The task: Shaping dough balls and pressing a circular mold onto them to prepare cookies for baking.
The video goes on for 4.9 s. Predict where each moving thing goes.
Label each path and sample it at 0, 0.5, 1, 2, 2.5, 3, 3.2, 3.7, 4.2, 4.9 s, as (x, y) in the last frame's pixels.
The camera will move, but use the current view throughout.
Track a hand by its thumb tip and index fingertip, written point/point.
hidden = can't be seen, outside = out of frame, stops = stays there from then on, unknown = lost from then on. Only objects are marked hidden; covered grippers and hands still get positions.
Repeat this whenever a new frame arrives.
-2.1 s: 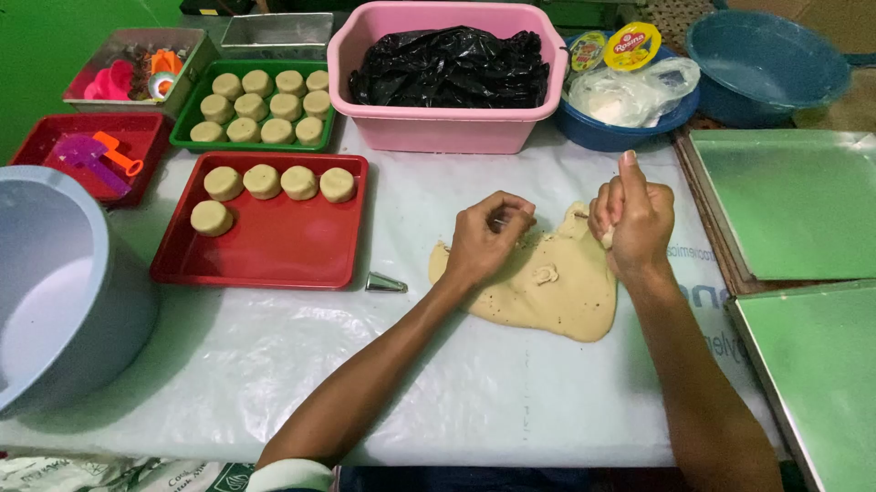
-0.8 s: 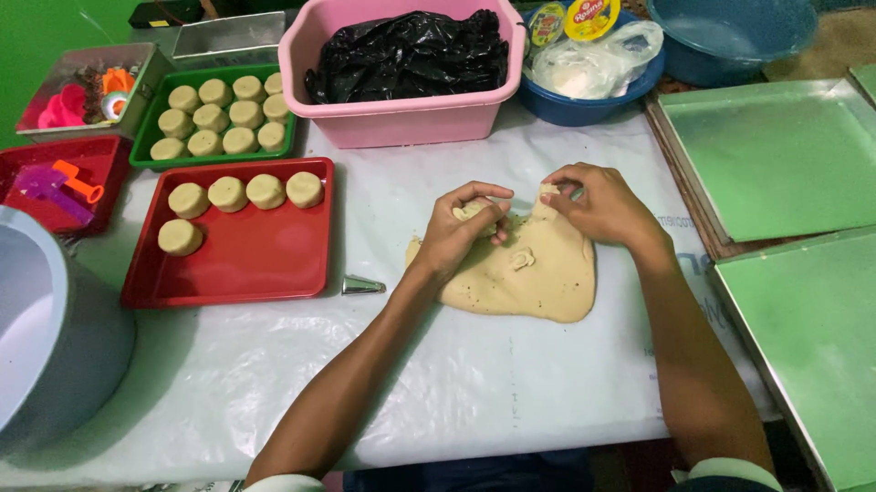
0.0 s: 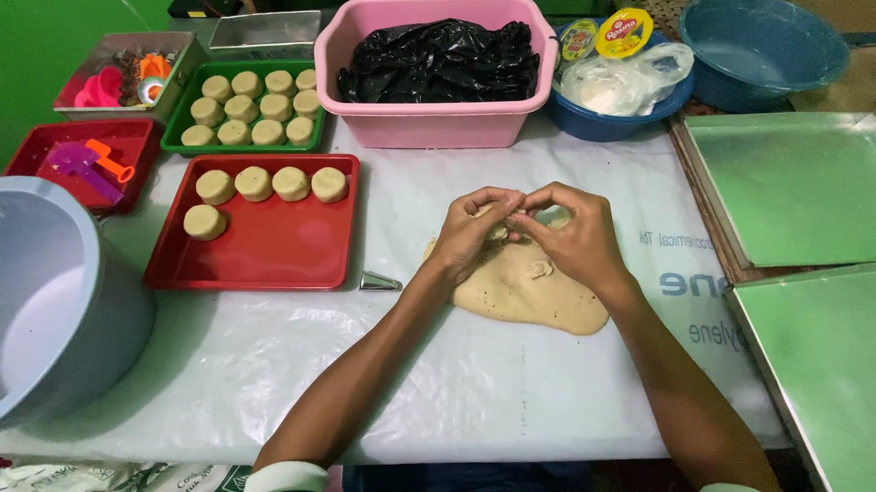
small lump of beige cookie dough: (494, 225) (498, 239) (496, 234) (493, 202) (483, 260) (482, 249) (474, 248) (467, 243) (465, 237) (471, 249)
left hand: (517, 196)/(522, 195) (509, 195)/(521, 198) (513, 195)/(497, 226) (489, 188)/(502, 193) (507, 216)/(501, 267) (491, 199)/(494, 258) (491, 214)/(488, 254) (479, 205)/(484, 240) (471, 225)/(496, 224) (478, 208)/(487, 248)
right hand: (513, 221)/(517, 209) (538, 204)/(532, 194) (528, 208)/(521, 202) (493, 223)/(499, 189) (497, 248)/(485, 247) (496, 233)/(483, 219) (517, 218)/(507, 195) (556, 247)/(556, 232) (553, 213)/(548, 206) (522, 211)/(516, 210)

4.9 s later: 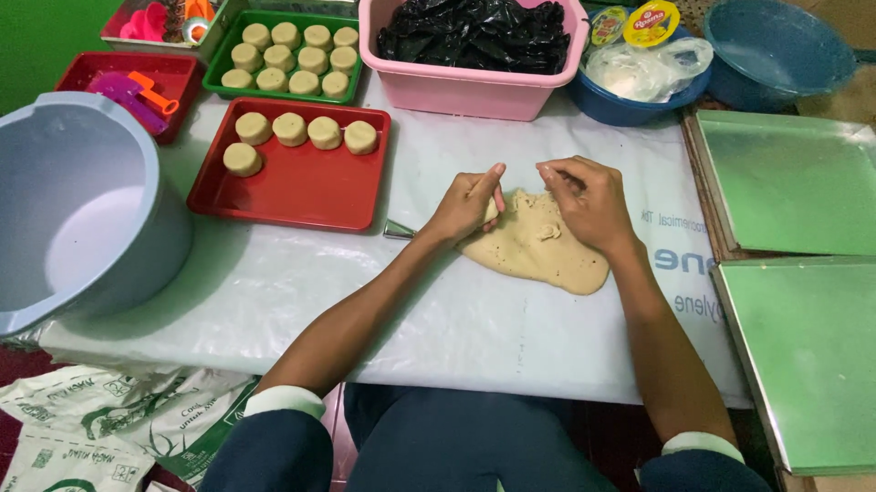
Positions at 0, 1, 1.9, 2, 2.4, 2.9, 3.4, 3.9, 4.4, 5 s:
small lump of beige cookie dough: (489, 208) (588, 172) (478, 186) (477, 183) (473, 189) (473, 198) (486, 203) (495, 190) (489, 187) (485, 190)
left hand: (501, 169)/(504, 209) (450, 145)/(520, 165) (504, 166)/(497, 164) (506, 168)/(516, 161) (474, 147)/(489, 199) (480, 152)/(481, 205) (499, 165)/(501, 209) (520, 186)/(520, 192) (513, 189)/(522, 182) (501, 192)/(521, 175)
right hand: (543, 174)/(537, 173) (579, 127)/(556, 186) (486, 195)/(489, 152) (487, 191)/(504, 135) (521, 170)/(521, 143) (522, 193)/(520, 190) (542, 230)/(545, 219) (513, 184)/(507, 173) (521, 195)/(505, 177) (536, 174)/(524, 148)

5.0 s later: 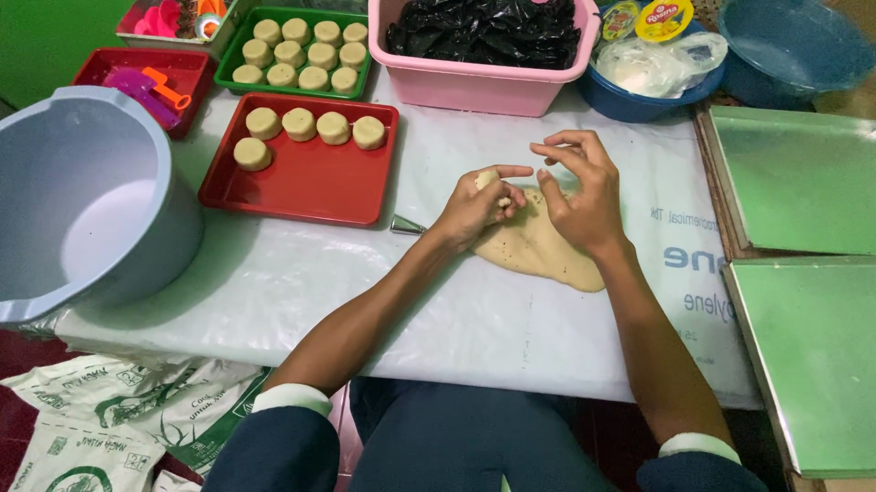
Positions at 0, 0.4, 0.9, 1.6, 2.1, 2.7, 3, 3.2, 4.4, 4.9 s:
small lump of beige cookie dough: (490, 186) (486, 198) (482, 190) (499, 194) (495, 192) (492, 194) (487, 192) (488, 192) (477, 181) (520, 215)
left hand: (506, 188)/(527, 171) (497, 163)/(509, 194) (508, 156)/(483, 206) (518, 194)/(524, 169) (521, 187)/(527, 175) (520, 175)/(516, 210) (506, 158)/(504, 215) (512, 160)/(501, 215) (496, 165)/(514, 170) (456, 141)/(543, 171)
right hand: (541, 170)/(529, 144) (548, 161)/(533, 144) (547, 161)/(532, 151) (547, 160)/(532, 157) (543, 163)/(526, 159) (542, 162)/(527, 160) (541, 162)/(526, 161) (541, 162)/(527, 160) (514, 177)/(512, 153) (488, 199)/(482, 183)

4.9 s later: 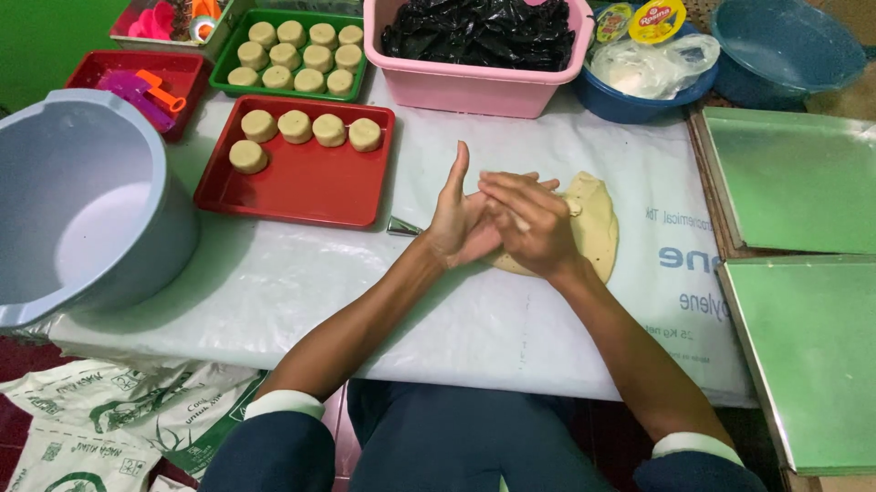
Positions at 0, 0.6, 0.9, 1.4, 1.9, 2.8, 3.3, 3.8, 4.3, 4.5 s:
small lump of beige cookie dough: (517, 219) (593, 195) (582, 199) (517, 181) (484, 183) (481, 192) (514, 195) (585, 173) (588, 184) (557, 179)
left hand: (455, 145)/(541, 176) (472, 154)/(536, 171) (500, 169)/(533, 170) (505, 173)/(526, 161) (514, 173)/(517, 175) (499, 156)/(493, 210) (475, 157)/(523, 178) (476, 151)/(541, 192) (478, 151)/(535, 184) (484, 156)/(528, 172)
right hand: (486, 203)/(480, 187) (612, 149)/(569, 210) (610, 152)/(566, 208) (564, 157)/(528, 148) (494, 197)/(506, 144) (523, 173)/(511, 170) (495, 199)/(501, 157) (555, 144)/(552, 144) (593, 142)/(570, 193) (565, 159)/(546, 162)

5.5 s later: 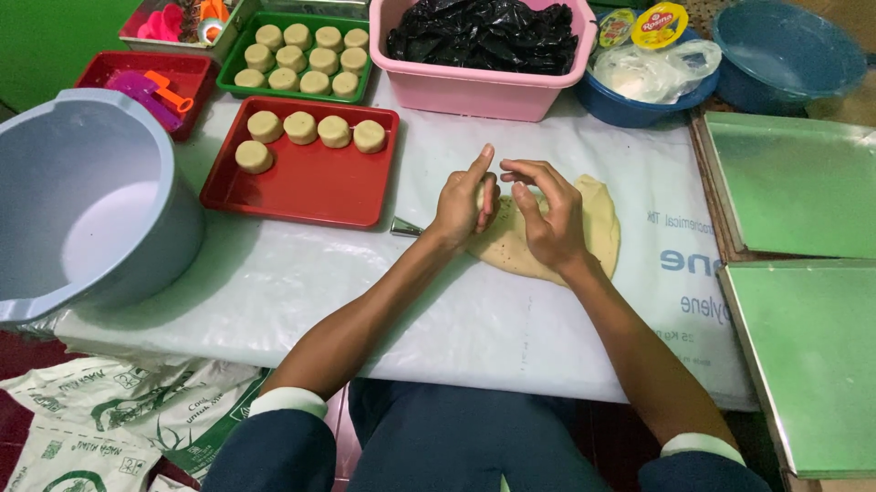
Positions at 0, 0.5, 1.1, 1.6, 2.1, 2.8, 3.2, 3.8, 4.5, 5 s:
small lump of beige cookie dough: (480, 197) (480, 195) (511, 197) (486, 213) (497, 215) (480, 217) (505, 223) (542, 231) hidden hidden
left hand: (480, 148)/(487, 210) (479, 150)/(498, 187) (525, 179)/(526, 184) (458, 136)/(494, 135) (479, 173)/(490, 114) (457, 162)/(446, 99) (563, 277)/(563, 153) (553, 282)/(557, 157) (529, 238)/(506, 129) (543, 231)/(520, 136)
right hand: (515, 184)/(503, 165) (497, 196)/(501, 160) (487, 213)/(494, 166) (472, 223)/(475, 164) (513, 183)/(515, 131) (491, 207)/(487, 159) (574, 173)/(541, 128) (588, 182)/(575, 155) (526, 209)/(515, 201) (558, 193)/(536, 137)

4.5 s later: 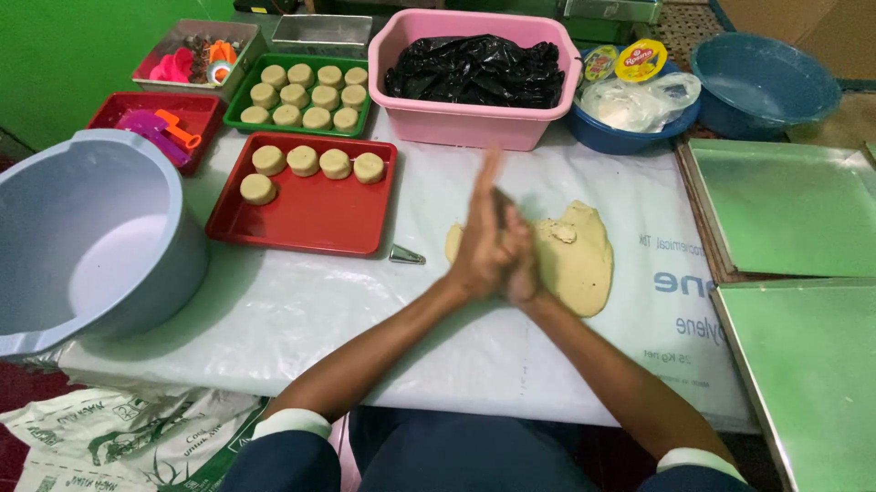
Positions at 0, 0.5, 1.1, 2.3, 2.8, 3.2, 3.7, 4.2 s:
small lump of beige cookie dough: hidden hidden (494, 237) (493, 205) (495, 209) (492, 219) (497, 220) (504, 227)
left hand: (515, 253)/(492, 152) (528, 245)/(504, 158) (480, 225)/(473, 140) (509, 204)/(485, 151) (510, 217)/(492, 162) (502, 206)/(492, 166) (512, 227)/(487, 172) (514, 239)/(494, 170)
right hand: (514, 226)/(504, 219) (542, 210)/(521, 159) (509, 213)/(483, 170) (504, 227)/(516, 162) (487, 231)/(492, 181) (479, 239)/(485, 194) (492, 230)/(489, 198) (486, 241)/(482, 215)

